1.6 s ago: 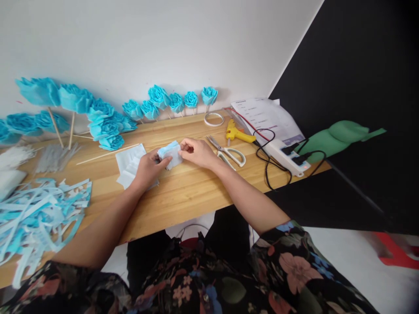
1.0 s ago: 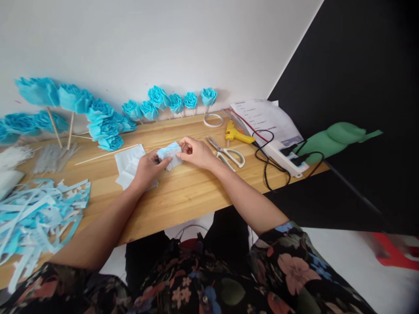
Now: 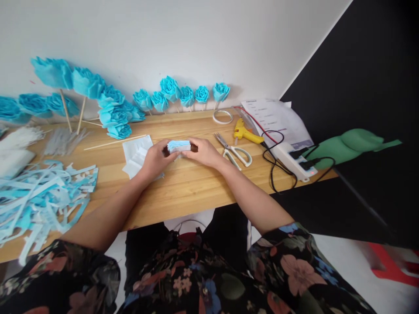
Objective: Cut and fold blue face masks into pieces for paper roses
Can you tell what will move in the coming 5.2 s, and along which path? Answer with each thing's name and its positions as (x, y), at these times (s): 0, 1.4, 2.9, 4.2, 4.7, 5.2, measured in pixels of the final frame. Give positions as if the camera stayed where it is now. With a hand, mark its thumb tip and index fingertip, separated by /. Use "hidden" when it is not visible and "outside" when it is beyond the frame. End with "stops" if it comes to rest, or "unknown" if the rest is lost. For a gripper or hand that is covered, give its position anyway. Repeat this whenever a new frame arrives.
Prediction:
left hand: (178, 152)/(175, 149) (180, 152)/(176, 152) (178, 152)/(174, 152) (179, 145)/(178, 150) (175, 142)/(176, 152) (180, 149)/(178, 153)
right hand: (182, 153)/(185, 151) (184, 147)/(186, 148) (182, 153)/(185, 150) (181, 149)/(181, 139) stops

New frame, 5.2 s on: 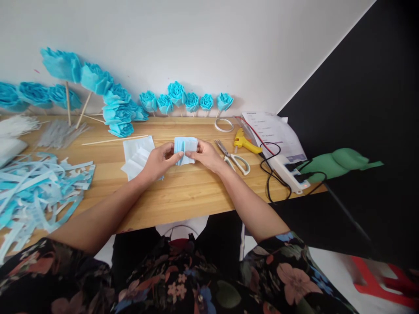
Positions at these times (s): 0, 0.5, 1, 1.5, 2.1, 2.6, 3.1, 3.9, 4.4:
right hand: (183, 154)/(183, 145) (182, 154)/(181, 146) (184, 154)/(181, 146) (186, 155)/(186, 153) (186, 155)/(187, 155) (184, 155)/(183, 151) (187, 150)/(187, 151) (191, 144)/(193, 147) (190, 147)/(189, 143)

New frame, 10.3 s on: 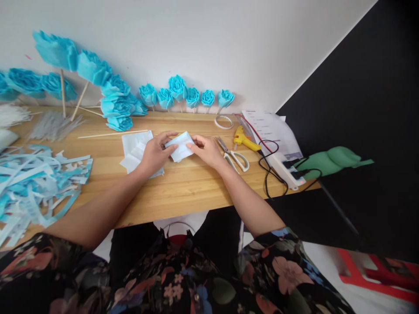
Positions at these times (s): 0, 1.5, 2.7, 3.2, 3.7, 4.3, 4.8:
left hand: (178, 145)/(178, 135) (179, 148)/(177, 148) (179, 149)/(176, 151) (183, 143)/(179, 143) (185, 150)/(184, 144) (176, 140)/(175, 136) (173, 140)/(171, 138)

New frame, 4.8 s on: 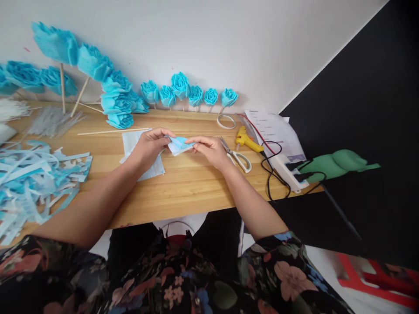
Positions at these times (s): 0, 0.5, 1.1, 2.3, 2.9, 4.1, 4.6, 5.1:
stack of light blue face mask squares: (179, 145) (177, 144) (181, 147) (180, 147) (178, 144) (175, 137) (173, 137) (178, 140)
left hand: (175, 139)/(173, 137) (171, 130)/(173, 127) (185, 147)/(182, 128) (183, 140)/(179, 149) (178, 137)/(177, 147) (180, 135)/(177, 143) (181, 141)/(174, 144) (184, 145)/(180, 146)
right hand: (192, 144)/(184, 143) (192, 147)/(182, 147) (186, 147)/(184, 149) (185, 149)/(184, 151) (183, 146)/(189, 150) (180, 138)/(179, 129) (180, 138)/(182, 143) (181, 138)/(181, 140)

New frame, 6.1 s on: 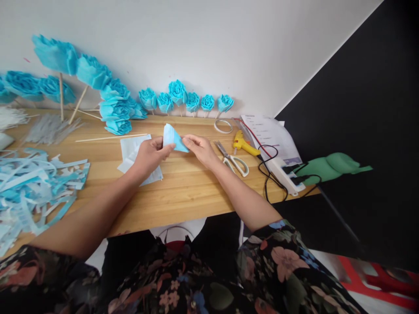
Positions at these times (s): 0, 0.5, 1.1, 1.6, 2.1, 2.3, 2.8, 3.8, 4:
stack of light blue face mask squares: (174, 139) (172, 138) (174, 136) (171, 138) (173, 140) (172, 141) (175, 142) (175, 146) (173, 148)
left hand: (175, 146)/(168, 153) (174, 143)/(167, 153) (170, 140)/(169, 152) (175, 145)/(171, 152) (176, 144)/(173, 153) (177, 145)/(174, 150) (177, 142)/(173, 148) (170, 138)/(169, 146) (173, 137)/(170, 149)
right hand: (181, 140)/(177, 143) (179, 144)/(175, 141) (181, 141)/(180, 135) (180, 143)/(178, 136) (179, 144)/(176, 136) (179, 145)/(176, 136) (179, 145)/(177, 146) (180, 147)/(181, 153) (177, 149)/(176, 151)

